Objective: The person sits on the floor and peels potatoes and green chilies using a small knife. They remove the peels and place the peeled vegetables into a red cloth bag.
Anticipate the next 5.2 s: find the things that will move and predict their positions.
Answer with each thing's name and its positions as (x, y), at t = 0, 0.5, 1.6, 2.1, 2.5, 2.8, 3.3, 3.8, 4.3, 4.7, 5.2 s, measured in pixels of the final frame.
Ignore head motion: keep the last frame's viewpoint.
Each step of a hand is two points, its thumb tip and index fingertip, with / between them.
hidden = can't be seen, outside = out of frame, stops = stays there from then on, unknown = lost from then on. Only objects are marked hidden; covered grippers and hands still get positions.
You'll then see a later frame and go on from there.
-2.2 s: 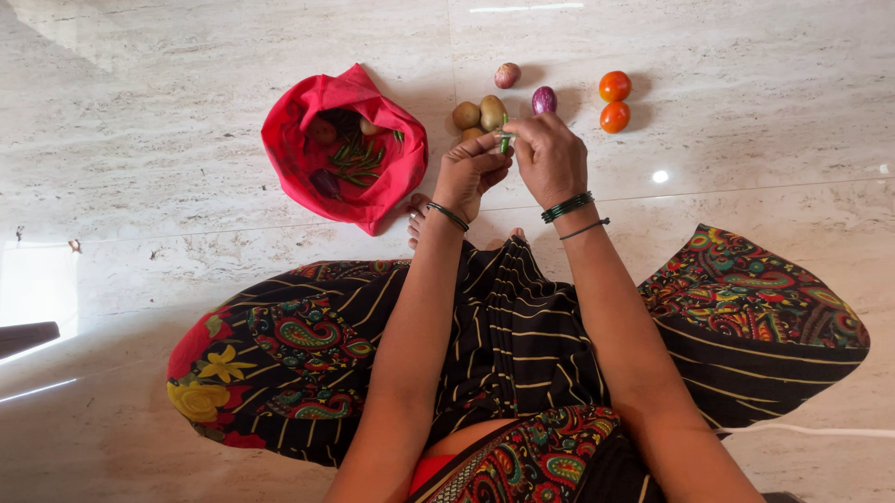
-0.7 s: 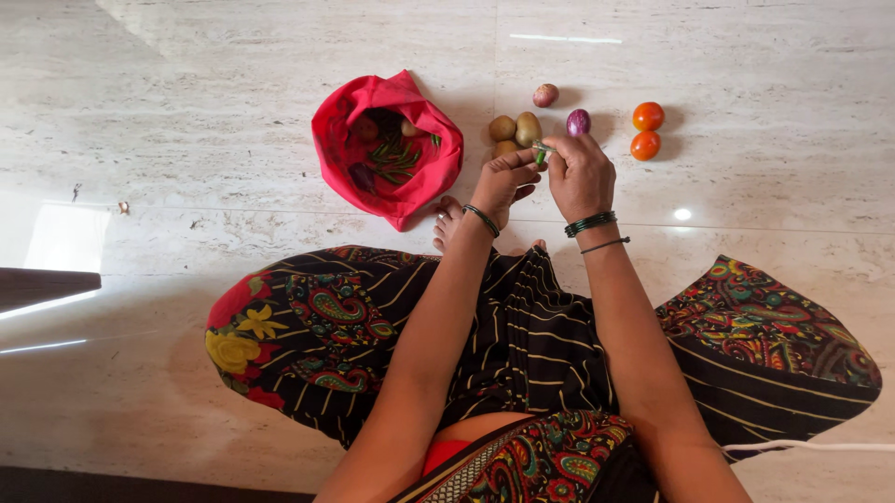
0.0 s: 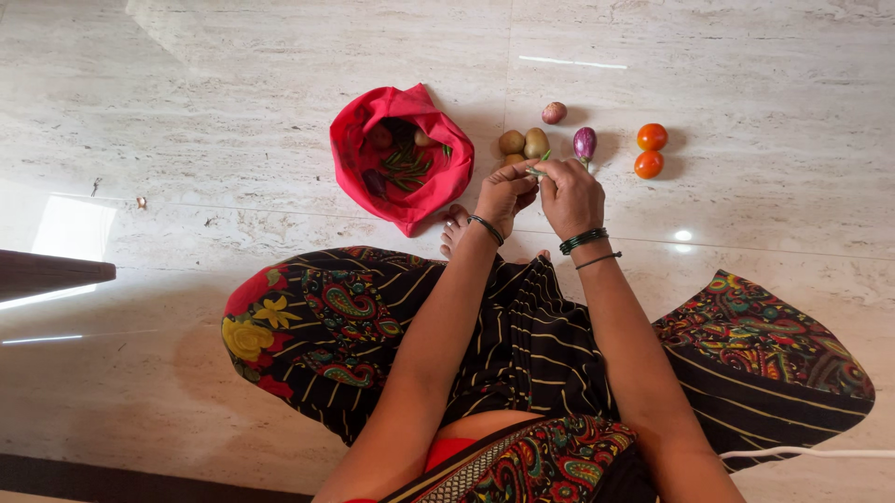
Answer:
small green patterned cloth: (536, 173) (537, 172) (553, 159) (535, 169) (537, 170) (544, 164) (528, 175) (603, 173) (544, 220) (571, 212) (632, 206)
dark green chili: (543, 162) (539, 164) (544, 170) (532, 173) (536, 167) (539, 174) (526, 179) (536, 164) (542, 192) (572, 180) (620, 195)
left hand: (533, 178)/(537, 162) (532, 185)/(531, 161) (535, 192)/(536, 168) (529, 186)/(530, 167) (531, 180)/(536, 164) (532, 183)/(539, 170) (527, 181)/(533, 173) (528, 182)/(529, 167) (523, 205)/(512, 181) (528, 211)/(520, 186) (539, 211)/(530, 194)
right hand: (546, 175)/(539, 167) (545, 174)/(540, 165) (564, 161)/(559, 152) (545, 170)/(540, 163) (546, 170)/(538, 162) (557, 165)/(550, 156) (539, 175)/(531, 167) (600, 154)/(603, 159) (536, 201)/(536, 205) (565, 194)/(566, 198) (629, 192)/(636, 196)

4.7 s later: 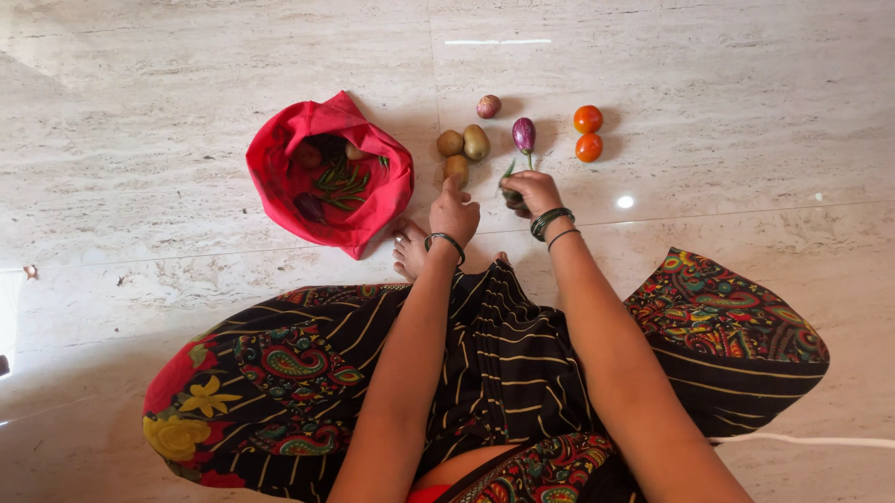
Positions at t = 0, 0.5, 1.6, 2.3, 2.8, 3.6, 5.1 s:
small green patterned cloth: (513, 200) (574, 181) (587, 164) (586, 164) (627, 93) (625, 68) (476, 176)
dark green chili: (508, 172) (560, 172) (546, 171) stops
light green chili: hidden hidden hidden hidden hidden (339, 113) (475, 160)
red tomato: (589, 147) (589, 147) (571, 134) (575, 124) stops
left hand: (469, 205)/(458, 178) (481, 204)/(469, 186) (487, 208)/(478, 189) (397, 166)/(391, 151) (348, 192)/(346, 186) (343, 122)/(335, 119) (474, 186)/(455, 153)
right hand: (504, 182)/(506, 186) (569, 168)/(577, 170) (574, 158)/(595, 124) (581, 154)/(619, 113) (642, 65)/(632, 76) (618, 73)/(627, 45) (487, 178)/(473, 168)

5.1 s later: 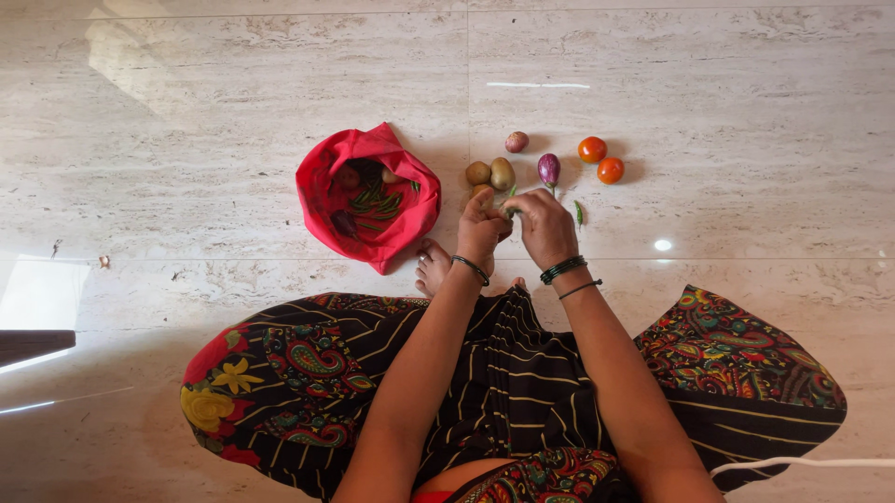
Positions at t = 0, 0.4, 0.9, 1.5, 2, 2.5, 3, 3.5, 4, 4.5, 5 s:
small green patterned cloth: (512, 211) (579, 184) (500, 214) (512, 211) (507, 212) (509, 211) (522, 202) (519, 203) (527, 204) (530, 203) (532, 198)
left hand: (508, 221)/(492, 190) (504, 216)/(501, 192) (509, 218)/(508, 200) (517, 219)/(515, 204) (514, 216)/(515, 203) (517, 214)/(517, 205) (516, 213)/(518, 201) (518, 210)/(520, 195) stops
right hand: (522, 214)/(510, 204) (574, 186)/(575, 177) (519, 216)/(497, 203) (523, 210)/(508, 197) (521, 212)/(508, 201) (523, 210)/(508, 201) (525, 204)/(518, 194) (526, 202)/(521, 192) (523, 204)/(521, 194) (527, 204)/(524, 194) (525, 200)/(528, 190)

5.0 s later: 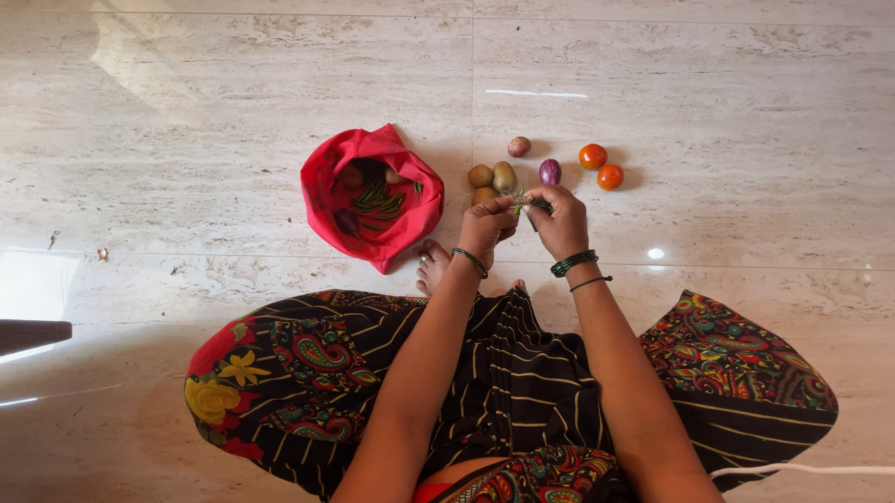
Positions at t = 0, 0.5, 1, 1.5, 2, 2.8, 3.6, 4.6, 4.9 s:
small green patterned cloth: (533, 203) (526, 207) (537, 200) (534, 204) (548, 199) (564, 216) hidden (630, 206) (619, 193)
light green chili: (517, 205) (517, 206) (518, 206) (516, 210) (496, 192) (547, 197) (599, 218) (585, 219) (585, 219)
small dark purple eggplant: (345, 221) (345, 221) (345, 221) (345, 221) (345, 221) (345, 221) hidden (385, 197) (375, 182)
left hand: (516, 218)/(519, 199) (514, 222)/(512, 206) (517, 218)/(516, 201) (517, 213)/(522, 201) (496, 206)/(502, 195) (483, 207)/(488, 187) (385, 229)/(368, 213) (380, 197)/(371, 188) (379, 199)/(355, 174)
right hand: (526, 205)/(529, 195) (520, 207)/(522, 199) (529, 202)/(535, 193) (525, 203)/(530, 195) (543, 197)/(545, 186) (549, 201)/(555, 206) (592, 231)/(602, 227) (627, 205)/(632, 203) (577, 226)/(596, 224)

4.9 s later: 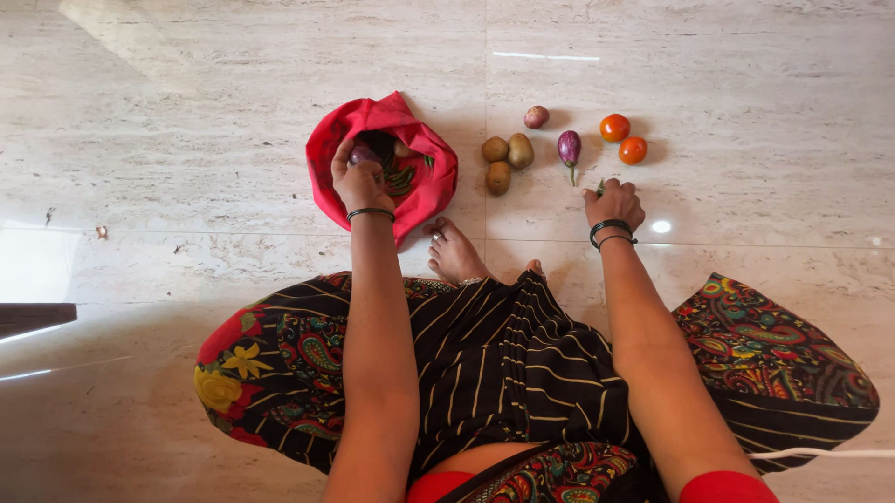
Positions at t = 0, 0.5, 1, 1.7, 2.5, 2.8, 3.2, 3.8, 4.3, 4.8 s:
small green patterned cloth: (634, 161) (608, 133) hidden hidden hidden (586, 262) (520, 166) (530, 162) (523, 167) (516, 173)
slender green chili: hidden hidden hidden hidden (482, 155) (490, 170) (507, 173) (522, 173) (512, 173) (505, 174)
small dark purple eggplant: (364, 156) (357, 173) (350, 191) stops
left hand: (374, 168)/(348, 141) (396, 191)/(394, 171) (410, 195)/(407, 187) (401, 175)/(388, 146) (482, 170)/(479, 143) (494, 189)/(488, 158) (510, 194)/(507, 164) (516, 192)/(518, 162) (507, 188)/(507, 157) (504, 184)/(503, 148)
right hand: (586, 195)/(607, 192) (570, 128)/(585, 137) (473, 397)/(481, 370) (393, 270)/(405, 262) (496, 357)/(468, 314) (612, 253)/(549, 236) (531, 176)/(517, 155) (540, 166)/(522, 148) (528, 167)/(514, 153) (523, 169)/(510, 158)

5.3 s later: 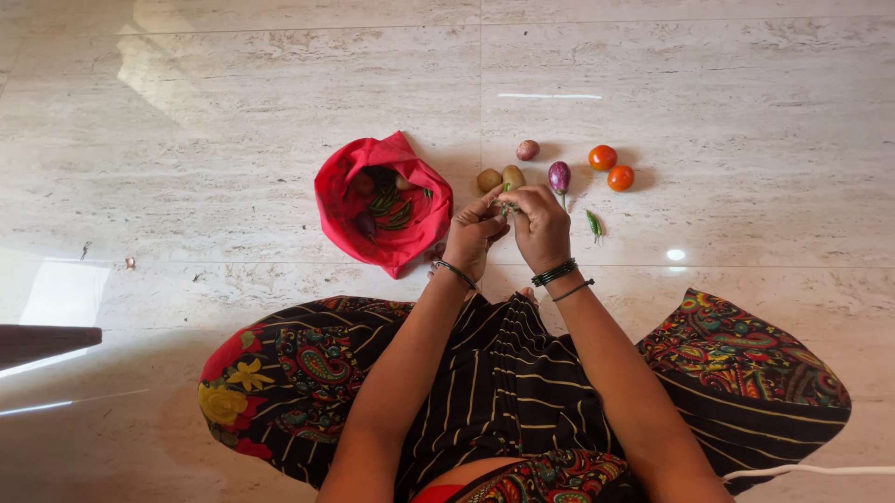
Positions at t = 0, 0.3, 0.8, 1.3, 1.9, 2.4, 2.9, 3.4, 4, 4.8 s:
small green patterned cloth: (508, 208) (515, 205) (523, 202) (518, 207) (521, 212) (519, 214) (516, 214) (513, 221) (534, 197) (522, 216)
slender green chili: (503, 211) (510, 203) (517, 209) (509, 211) (515, 219) (518, 222) (515, 213) (511, 204) (505, 207) hidden
left hand: (504, 219)/(501, 187) (509, 216)/(506, 187) (516, 223)/(519, 198) (512, 220)/(514, 195) (513, 227)/(514, 214) (515, 230)/(518, 216) (513, 226)/(513, 204) (510, 226)/(507, 202) (506, 220)/(507, 197) (517, 224)/(519, 203)
right hand: (520, 207)/(505, 195) (523, 205)/(512, 193) (531, 202)/(520, 191) (526, 209)/(514, 196) (532, 216)/(517, 203) (535, 217)/(518, 203) (531, 218)/(510, 205) (524, 223)/(506, 213) (539, 200)/(530, 188) (531, 217)/(515, 208)

